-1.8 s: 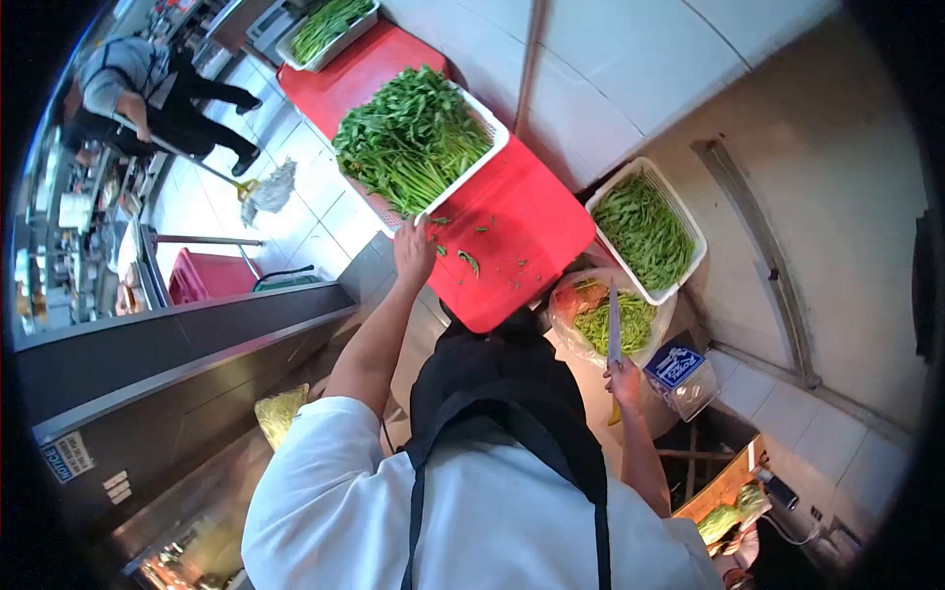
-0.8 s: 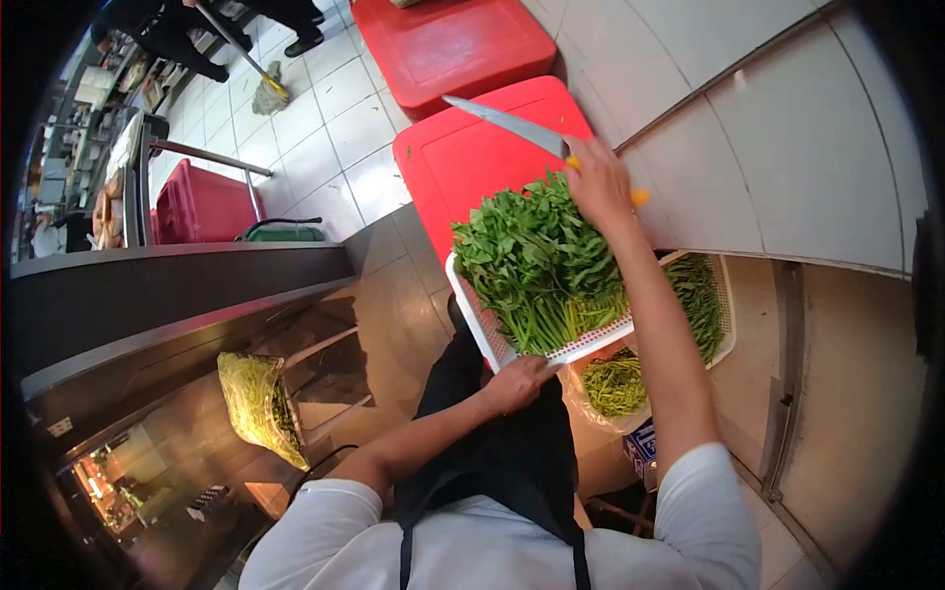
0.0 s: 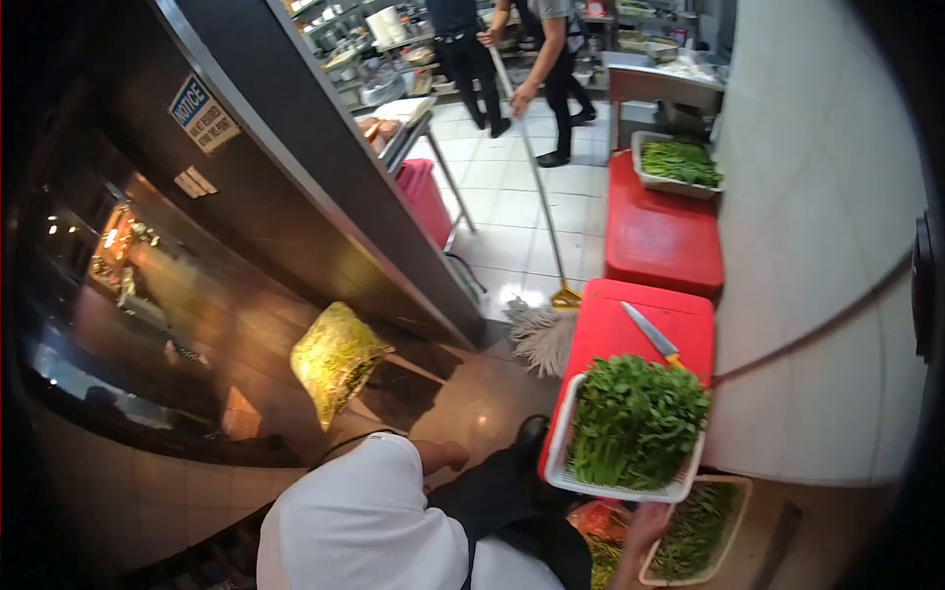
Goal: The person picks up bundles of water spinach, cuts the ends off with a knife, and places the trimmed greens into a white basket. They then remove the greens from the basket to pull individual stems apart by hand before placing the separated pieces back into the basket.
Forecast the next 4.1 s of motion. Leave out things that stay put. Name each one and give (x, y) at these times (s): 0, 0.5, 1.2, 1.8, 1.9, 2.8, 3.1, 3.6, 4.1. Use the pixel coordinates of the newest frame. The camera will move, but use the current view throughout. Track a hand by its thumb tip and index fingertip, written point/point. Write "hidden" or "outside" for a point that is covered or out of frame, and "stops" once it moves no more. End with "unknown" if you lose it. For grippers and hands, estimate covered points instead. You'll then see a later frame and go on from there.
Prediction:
clear plastic bag of stem trimmings: (598, 543) (598, 543) (598, 543) (598, 543) (598, 543) (603, 553) (611, 572) (600, 574) (602, 571)
white plastic stool: hidden hidden (433, 509) hidden hidden hidden (457, 569) stops
left hand: (461, 468)/(461, 465) (458, 515)/(457, 510) (454, 571)/(459, 568) (422, 527)/(426, 524) (423, 520)/(425, 518) (503, 434)/(515, 427) (533, 501)/(545, 504) (617, 550)/(616, 542) (619, 536)/(615, 527)
right hand: (649, 502)/(645, 507) (624, 558)/(620, 558) (629, 574)/(623, 575) outside outside (557, 543)/(554, 543) (557, 574)/(553, 576) (532, 584)/(526, 585) (542, 579)/(533, 579)

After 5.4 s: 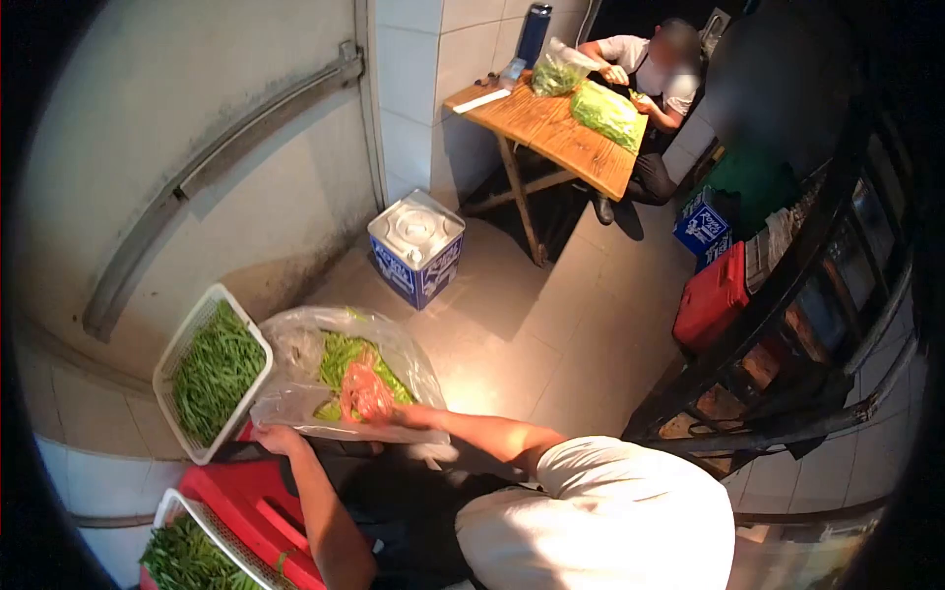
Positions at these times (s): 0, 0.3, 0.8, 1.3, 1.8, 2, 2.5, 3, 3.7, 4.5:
clear plastic bag of stem trimmings: (351, 378) (358, 377) (356, 378) (361, 377) (364, 377) (365, 378) (350, 373) (351, 387) (355, 396) (328, 391)
left hand: (259, 425)/(256, 424) (327, 382)/(319, 371) (376, 416)/(366, 420) (380, 403)/(374, 408) (375, 403)/(369, 407) (375, 405)/(368, 410) (373, 414)/(369, 413) (365, 417)/(358, 416) outside outside
right hand: (388, 426)/(387, 420) (414, 469)/(414, 468) (395, 440)/(400, 441) (469, 408)/(469, 405) (474, 375)/(473, 360) (466, 378)/(475, 377) (421, 335)/(422, 341) (427, 373)/(435, 375) (426, 402)/(432, 412) (336, 567)/(336, 564)

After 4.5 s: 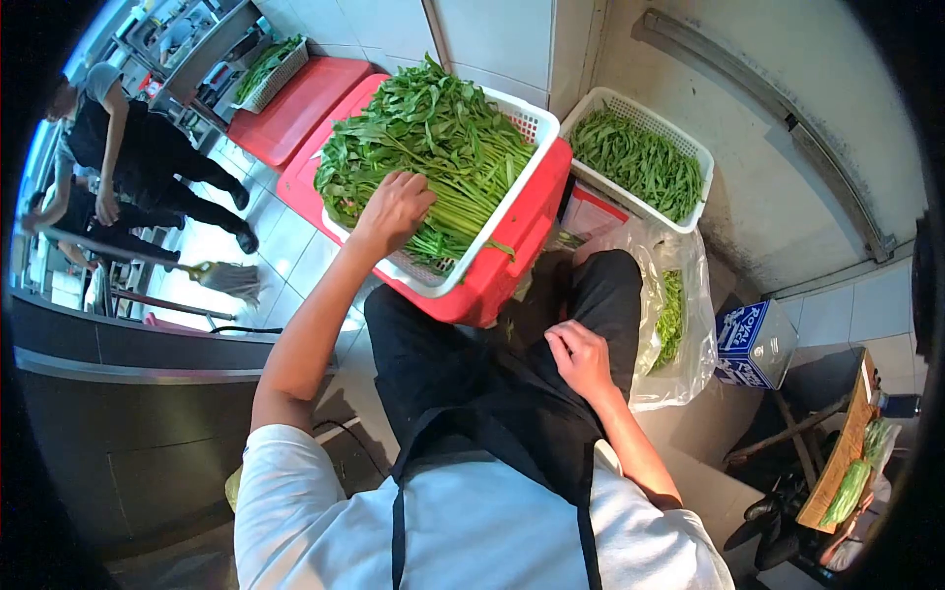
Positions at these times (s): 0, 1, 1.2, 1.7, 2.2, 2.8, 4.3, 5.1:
leafy water spinach stem: hidden hidden hidden (361, 115) (401, 94) (374, 87) (365, 4) (526, 93)
left hand: (424, 212)/(428, 201) (419, 185)/(430, 177) (425, 175)/(434, 166) (347, 102)/(359, 93) (375, 49)/(388, 37) (323, 5)/(344, 2) (351, 197)/(319, 165) (515, 95)/(513, 84)
right hand: (553, 335)/(555, 335) (586, 399)/(583, 401) (599, 385)/(596, 387) (650, 329)/(654, 330) (473, 199)/(482, 173) (467, 173)/(475, 163) (494, 21)/(475, 29) (541, 95)/(550, 91)

